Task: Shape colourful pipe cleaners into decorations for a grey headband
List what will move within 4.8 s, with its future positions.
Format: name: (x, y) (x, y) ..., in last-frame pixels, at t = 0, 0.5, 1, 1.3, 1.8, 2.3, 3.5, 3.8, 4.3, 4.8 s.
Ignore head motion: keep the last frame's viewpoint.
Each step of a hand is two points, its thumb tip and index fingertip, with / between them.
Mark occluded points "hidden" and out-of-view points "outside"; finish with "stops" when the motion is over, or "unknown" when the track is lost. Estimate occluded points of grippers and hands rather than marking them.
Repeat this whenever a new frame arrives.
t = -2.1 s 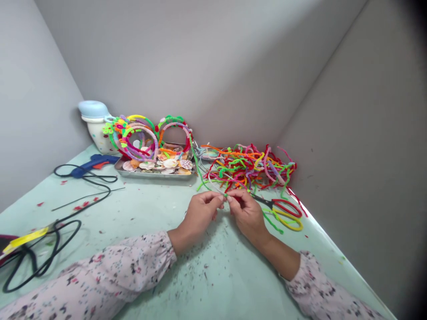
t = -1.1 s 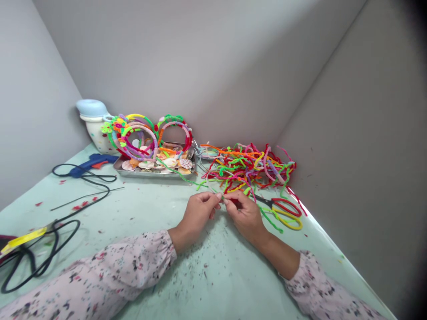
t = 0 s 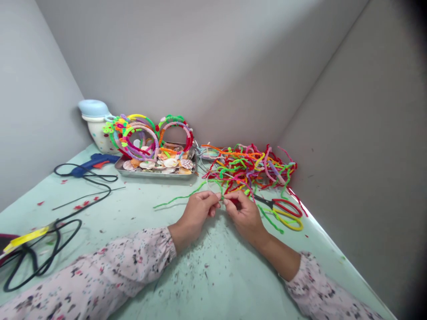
green pipe cleaner: (194, 192) (199, 189) (202, 186) (204, 184) (205, 184) (205, 185) (206, 183) (206, 182) (206, 183) (206, 179)
thin grey headband: (213, 184) (212, 184) (211, 184) (212, 185) (212, 185) (212, 185) (212, 185) (212, 184) (213, 187) (218, 194)
left hand: (222, 193)/(219, 207) (223, 195)/(219, 204) (223, 193)/(221, 203) (222, 193)/(222, 201) (223, 193)/(223, 200) (224, 193)/(224, 197) (224, 192)/(223, 196) (224, 192)/(224, 197) (226, 196)/(226, 184) (223, 201)/(233, 186)

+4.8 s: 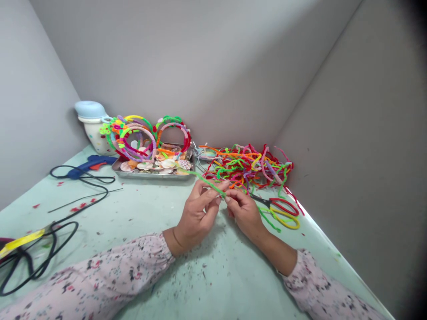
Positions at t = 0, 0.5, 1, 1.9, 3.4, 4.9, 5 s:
green pipe cleaner: (204, 180) (209, 224) (187, 214) (185, 225) (185, 235) (170, 248) (170, 248)
left hand: (220, 201)/(229, 186) (219, 198)/(228, 195) (220, 198)/(228, 198) (221, 199)/(227, 200) (224, 199)/(219, 206) (221, 202)/(221, 203) (222, 203)/(222, 203)

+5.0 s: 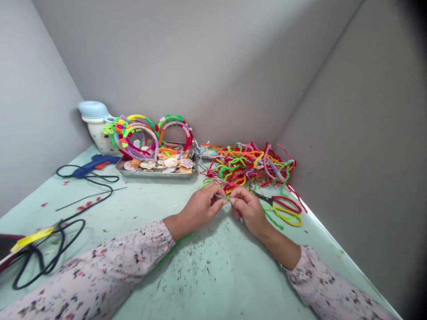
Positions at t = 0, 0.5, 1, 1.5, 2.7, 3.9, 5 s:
green pipe cleaner: (175, 244) (227, 199) (228, 199) (227, 198) (190, 179) (205, 183) (205, 183)
thin grey headband: (220, 196) (221, 196) (222, 197) (225, 195) (214, 187) (213, 186) (212, 183)
left hand: (225, 201)/(225, 200) (225, 200)/(225, 199) (225, 200)/(226, 198) (224, 199)/(226, 199) (229, 196)/(227, 208) (224, 193)/(221, 200) (222, 192)/(221, 198)

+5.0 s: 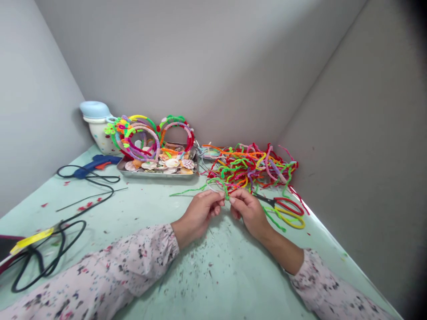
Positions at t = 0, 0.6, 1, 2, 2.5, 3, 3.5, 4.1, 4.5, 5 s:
green pipe cleaner: (207, 184) (208, 183) (210, 183) (217, 181) (194, 210) (190, 208) (190, 213) (190, 216) (190, 215) (192, 219)
thin grey headband: (214, 185) (215, 186) (216, 187) (217, 194) (219, 192) (221, 194) (224, 194) (224, 191) stops
left hand: (224, 194)/(223, 200) (225, 193)/(223, 198) (226, 194)/(224, 199) (227, 198)/(232, 183) (222, 195)/(228, 183) (226, 198)/(232, 198) (224, 199)/(232, 198) (225, 199)/(233, 198) (227, 198)/(233, 201) (227, 199)/(234, 198)

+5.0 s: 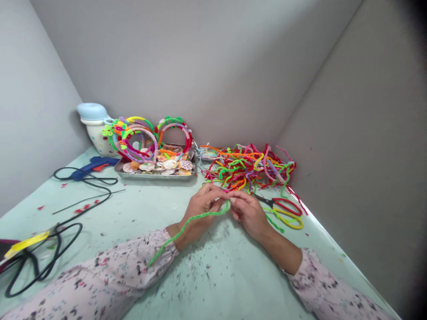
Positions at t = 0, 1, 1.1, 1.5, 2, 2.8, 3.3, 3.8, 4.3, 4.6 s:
green pipe cleaner: (189, 220) (184, 217) (185, 223) (188, 231) (188, 231) (188, 230) (189, 231) (189, 238) stops
left hand: (224, 200)/(231, 199) (227, 195)/(221, 208) (227, 196)/(221, 208) (226, 200)/(222, 209) (224, 202)/(218, 210) (225, 200)/(222, 207) (224, 200)/(223, 204) (224, 202)/(224, 203) stops

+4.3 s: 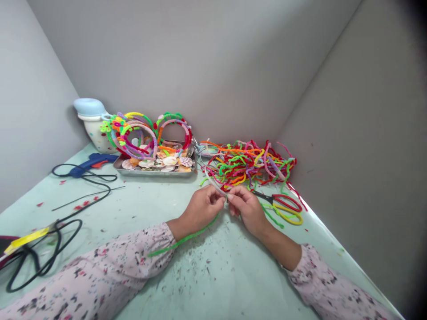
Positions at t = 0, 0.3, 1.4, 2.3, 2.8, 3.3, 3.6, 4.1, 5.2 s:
green pipe cleaner: (190, 236) (189, 237) (194, 235) (190, 193) (184, 198) (192, 186) (194, 187) (195, 187) (202, 178)

